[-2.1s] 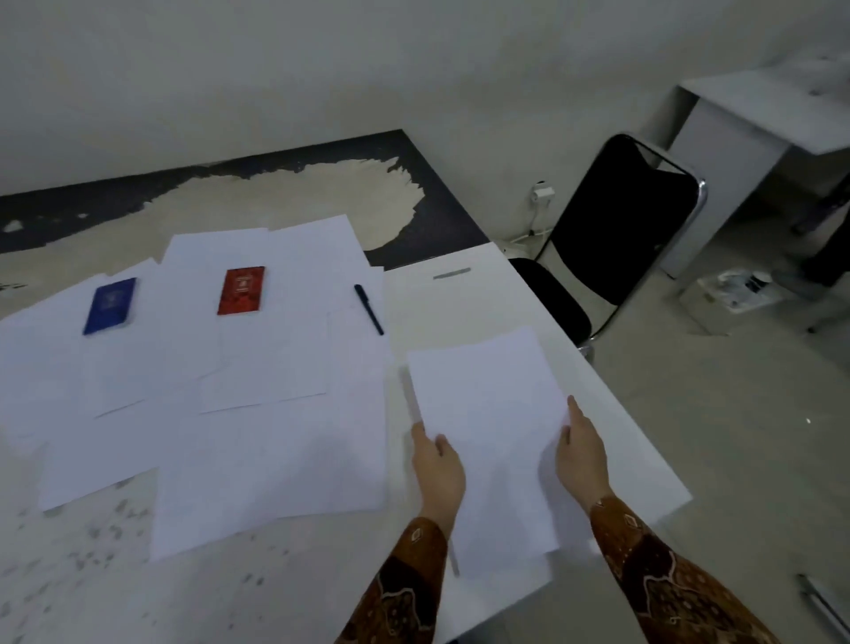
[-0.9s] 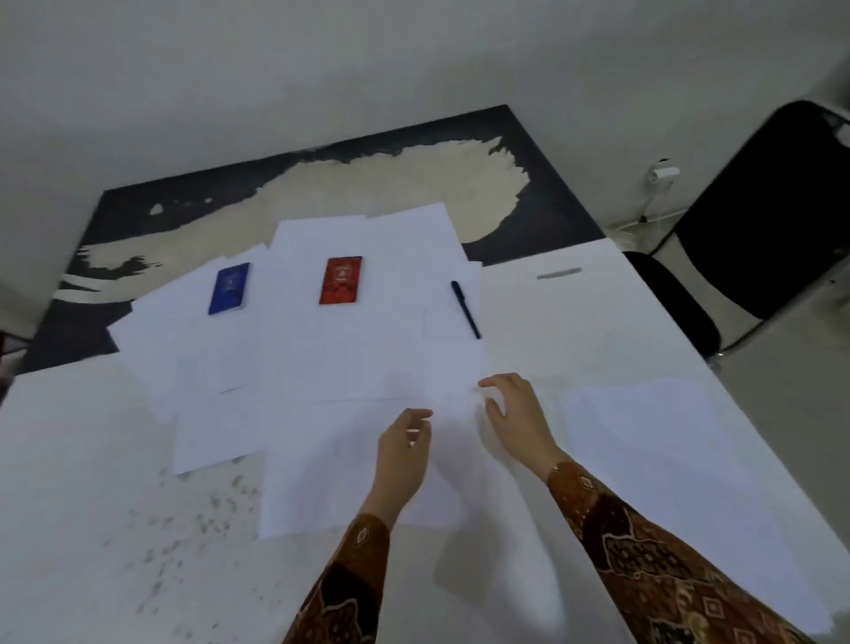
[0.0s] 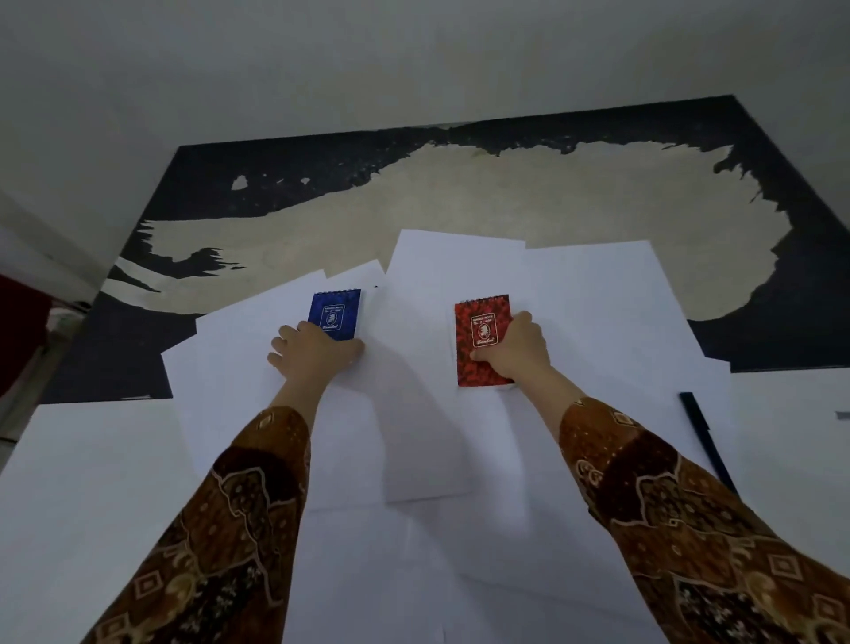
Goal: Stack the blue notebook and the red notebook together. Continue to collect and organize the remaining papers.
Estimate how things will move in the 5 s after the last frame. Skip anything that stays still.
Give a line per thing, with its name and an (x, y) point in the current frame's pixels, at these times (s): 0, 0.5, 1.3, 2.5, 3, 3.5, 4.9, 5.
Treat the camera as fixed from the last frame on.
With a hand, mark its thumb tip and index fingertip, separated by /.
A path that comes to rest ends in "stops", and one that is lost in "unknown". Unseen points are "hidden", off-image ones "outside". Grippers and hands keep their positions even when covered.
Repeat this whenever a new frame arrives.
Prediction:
blue notebook: (332, 317) (414, 385) outside outside hidden hidden hidden hidden
red notebook: (483, 341) (519, 430) outside hidden hidden hidden hidden hidden
bunch of white paper sheets: hidden hidden hidden hidden (381, 519) (381, 487) (398, 595) (391, 568)
left hand: (358, 346)/(307, 336) (451, 433)/(391, 393) outside outside (459, 615)/(428, 550) (399, 560)/(396, 533) (314, 585)/(308, 568) (318, 543)/(316, 535)
right hand: (466, 353)/(510, 328) (531, 436)/(527, 410) outside outside (596, 579)/(632, 524) (571, 570)/(573, 563) (530, 549)/(514, 538) (535, 488)/(533, 462)

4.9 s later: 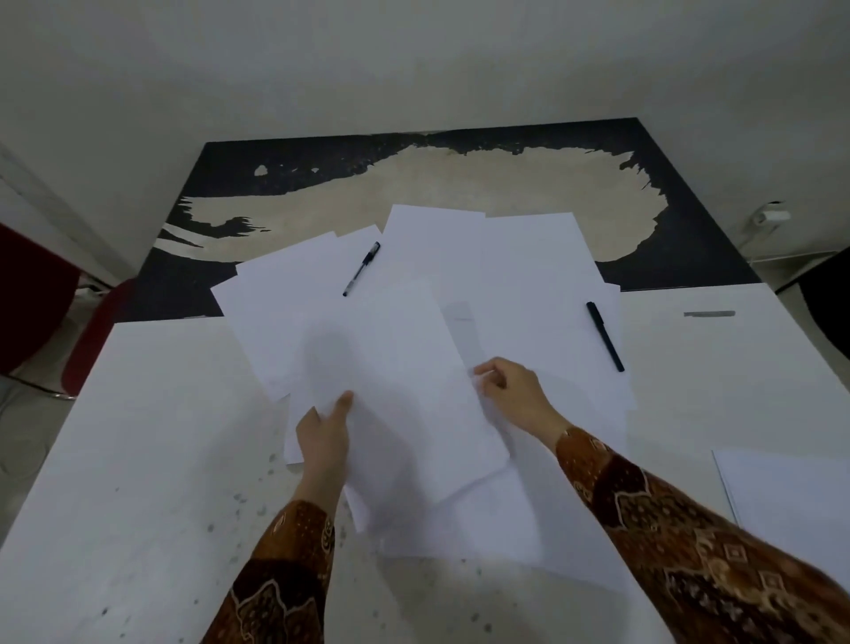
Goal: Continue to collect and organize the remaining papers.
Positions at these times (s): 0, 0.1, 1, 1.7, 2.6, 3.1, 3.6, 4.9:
bunch of white paper sheets: (402, 398) (397, 388) (414, 379) (409, 379) (420, 373) (414, 375) (416, 371) (410, 396)
left hand: (350, 390)/(341, 395) (350, 373)/(345, 380) (364, 378)/(369, 385) (365, 376)/(370, 382) (369, 382)/(371, 382) (369, 382)/(371, 377) (371, 382)/(370, 376) (358, 382)/(366, 386)
right hand: (485, 379)/(475, 375) (488, 350)/(488, 338) (534, 310)/(529, 292) (492, 346)/(478, 317) (456, 283)/(492, 276) unknown

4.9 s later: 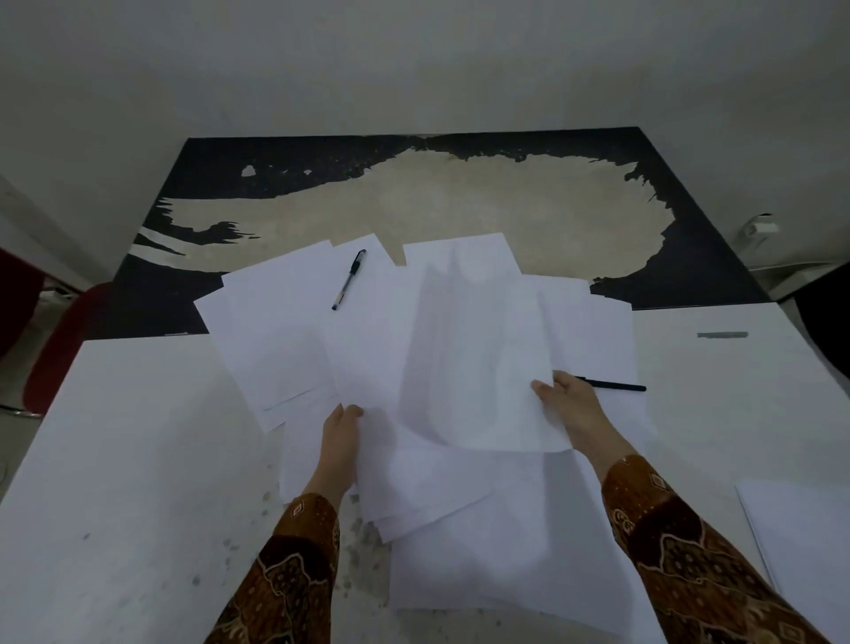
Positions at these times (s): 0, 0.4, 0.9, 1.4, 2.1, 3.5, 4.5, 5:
bunch of white paper sheets: (418, 428) (427, 429) (425, 424) (427, 423) (430, 417) (475, 424) (475, 422) (469, 436)
left hand: (361, 411)/(370, 415) (377, 411)/(371, 404) (376, 410)/(369, 404) (365, 406)/(367, 401) (373, 418)/(375, 393) (399, 300)/(395, 305) (347, 366)/(351, 346) (511, 517)/(505, 483)
right hand: (534, 383)/(531, 379) (495, 367)/(499, 359) (506, 335)/(531, 320) (583, 336)/(603, 334) (493, 408)/(516, 381) (519, 426)/(515, 413) (517, 421)/(515, 404) (509, 413)/(512, 403)

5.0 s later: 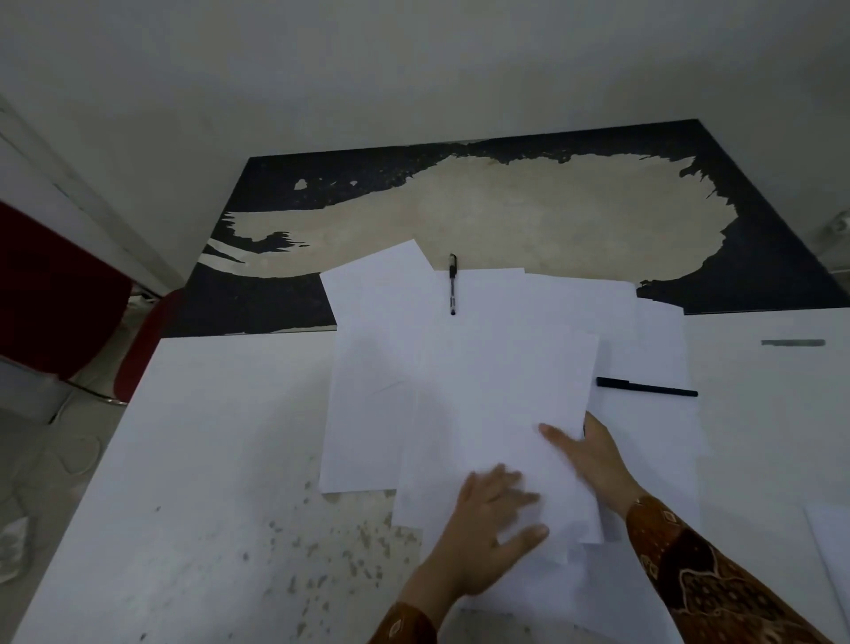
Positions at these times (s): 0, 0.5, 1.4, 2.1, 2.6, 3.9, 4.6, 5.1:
bunch of white paper sheets: (502, 438) (505, 441) (503, 438) (504, 436) (491, 429) (527, 463) stops
left hand: (541, 521)/(538, 487) (397, 384)/(357, 358) (403, 360)/(343, 359) (357, 296)/(321, 301) (431, 468)/(371, 455) (390, 406)/(341, 410) (392, 406)/(344, 381) (386, 350)/(380, 349)
right hand: (543, 417)/(547, 407) (558, 429)/(555, 408) (558, 431)/(556, 413) (559, 431)/(556, 414) (572, 394)/(561, 398) (581, 464)/(583, 440) stops

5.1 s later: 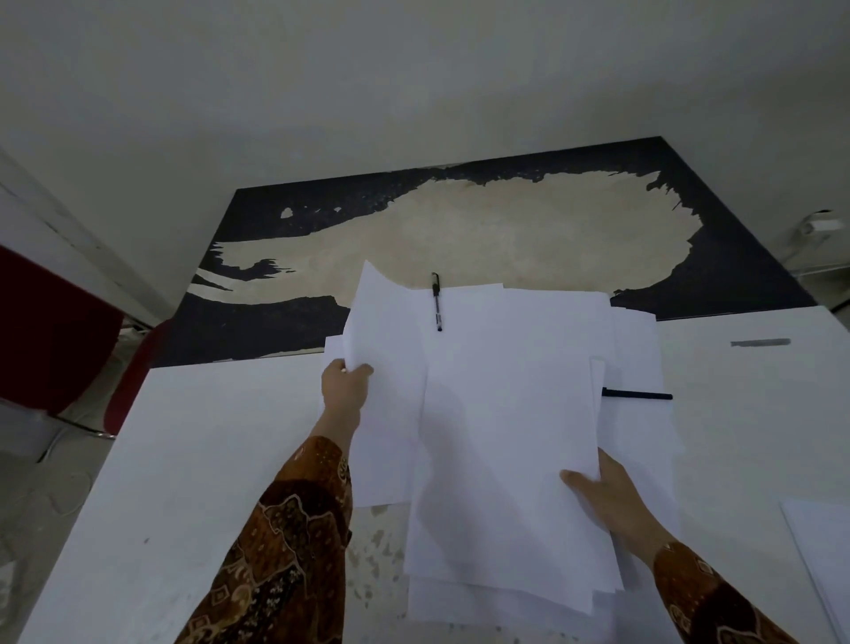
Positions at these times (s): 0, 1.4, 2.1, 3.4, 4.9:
bunch of white paper sheets: (509, 471) (504, 477) (500, 478) (506, 477) (491, 484)
left hand: (369, 370)/(363, 369) (382, 465)/(307, 465) (376, 373)/(376, 362) (393, 456)/(354, 438) (394, 527)/(386, 495)
right hand: (564, 470)/(563, 449) (553, 472)/(553, 450) (553, 475)/(553, 454) (551, 470)/(555, 447) (580, 442)/(566, 444)

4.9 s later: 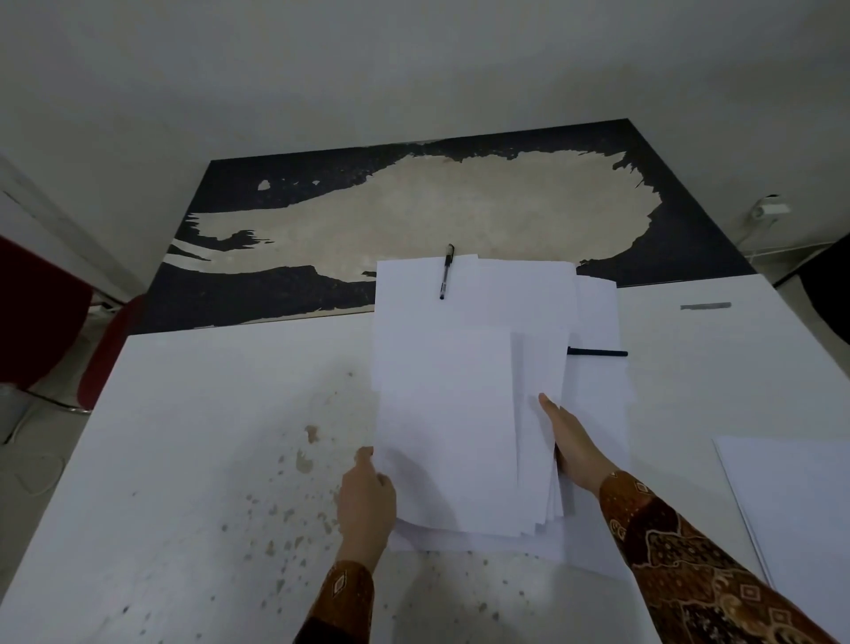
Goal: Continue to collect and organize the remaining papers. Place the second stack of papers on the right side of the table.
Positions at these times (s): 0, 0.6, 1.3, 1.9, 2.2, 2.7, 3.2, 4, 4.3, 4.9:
bunch of white paper sheets: (465, 432) (482, 411) (509, 404) (551, 482) (539, 500) (542, 496) (524, 482) (835, 553) outside outside
left hand: (375, 471)/(368, 445) (411, 421)/(373, 399) (443, 453)/(432, 430) (454, 483)/(434, 453) (468, 519)/(451, 514) (478, 515)/(464, 504) (463, 520)/(443, 491) (773, 565)/(756, 519) outside/(795, 539) (502, 411)/(492, 391)
right hand: (544, 389)/(533, 397) (512, 409)/(505, 383) (597, 431)/(594, 408) (631, 508)/(632, 475) (625, 533)/(620, 506) (615, 543)/(624, 532) (596, 530)/(612, 487) outside outside (580, 369)/(580, 342)

